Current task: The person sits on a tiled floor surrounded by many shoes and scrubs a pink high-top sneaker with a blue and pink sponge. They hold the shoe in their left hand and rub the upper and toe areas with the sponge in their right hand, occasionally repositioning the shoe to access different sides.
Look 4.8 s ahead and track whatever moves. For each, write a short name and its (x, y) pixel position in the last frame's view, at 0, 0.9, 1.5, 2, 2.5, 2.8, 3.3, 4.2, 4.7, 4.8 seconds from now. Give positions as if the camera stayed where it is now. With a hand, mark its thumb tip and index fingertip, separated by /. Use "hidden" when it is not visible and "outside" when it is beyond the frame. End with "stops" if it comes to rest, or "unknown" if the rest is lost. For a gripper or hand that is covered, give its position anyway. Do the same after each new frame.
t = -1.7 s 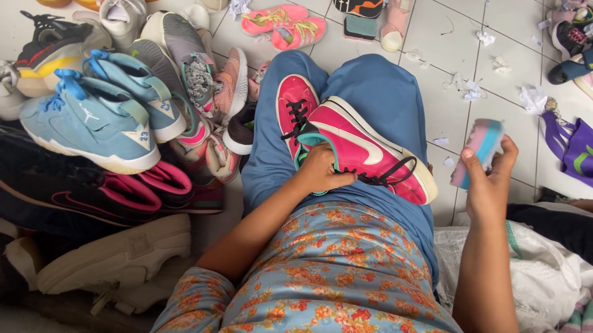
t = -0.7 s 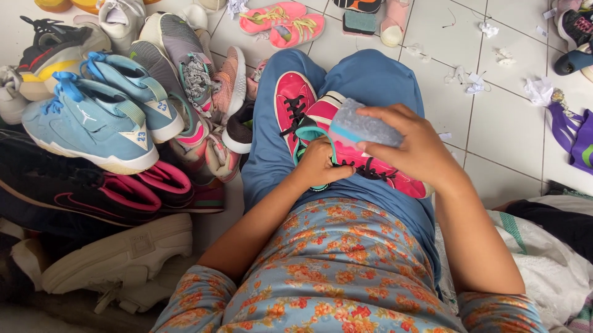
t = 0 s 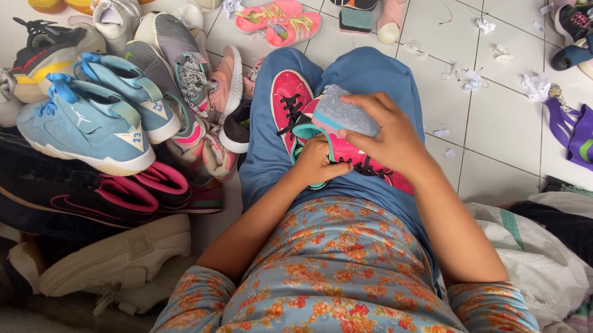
pink sneaker with white swoosh and black laces: (352, 150) (350, 149) (350, 149) (354, 148) (358, 147) (360, 144) (381, 128) (411, 105) (391, 127) (390, 128)
blue and pink sponge: (346, 114) (348, 115) (348, 115) (358, 109) (363, 116) (386, 119) (447, 126) (435, 126) (464, 116) (445, 119)
left hand: (348, 167)/(344, 159) (349, 168)/(344, 160) (349, 168)/(345, 160) (347, 168)/(343, 160) (348, 166)/(345, 160) (353, 160)/(352, 153) (370, 143)/(367, 147) (400, 114)/(363, 134) (391, 145)/(357, 152) (391, 149)/(362, 155)
right hand: (348, 137)/(342, 97) (345, 136)/(345, 98) (345, 136)/(345, 97) (355, 132)/(353, 94) (365, 138)/(362, 99) (383, 144)/(384, 103) (428, 148)/(453, 115) (428, 143)/(460, 119) (442, 137)/(462, 104) (431, 143)/(449, 107)

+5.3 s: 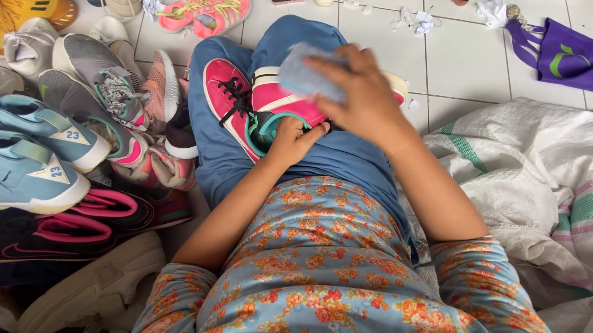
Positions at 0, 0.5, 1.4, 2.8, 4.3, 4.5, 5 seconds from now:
pink sneaker with white swoosh and black laces: (317, 105) (319, 77) (321, 104) (326, 61) (328, 106) (322, 110) (328, 114)
blue and pink sponge: (313, 74) (367, 76) (359, 75) (385, 73) (329, 99) (366, 77) (373, 82)
left hand: (326, 126)/(303, 135) (317, 95)/(301, 121) (326, 130)/(328, 125) (289, 92)/(282, 114) (327, 130)/(314, 143) (333, 136)/(328, 141) (336, 143)/(338, 133)
right hand: (314, 102)/(305, 61) (353, 98)/(373, 62) (353, 105)/(351, 62) (364, 98)/(391, 72) (331, 122)/(333, 79) (356, 106)/(360, 61) (362, 105)/(374, 65)

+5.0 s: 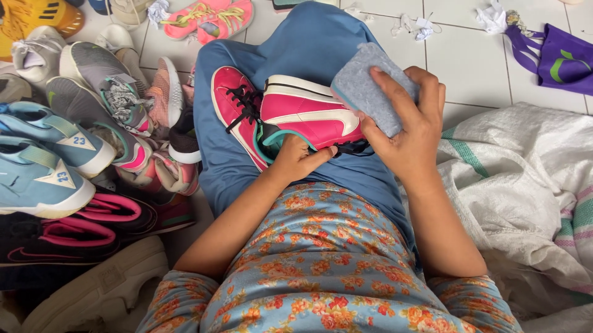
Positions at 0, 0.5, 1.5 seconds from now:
blue and pink sponge: (374, 89) (371, 93) (330, 104)
right hand: (363, 112)/(375, 73) (360, 116)/(372, 78) (332, 131)/(329, 87)

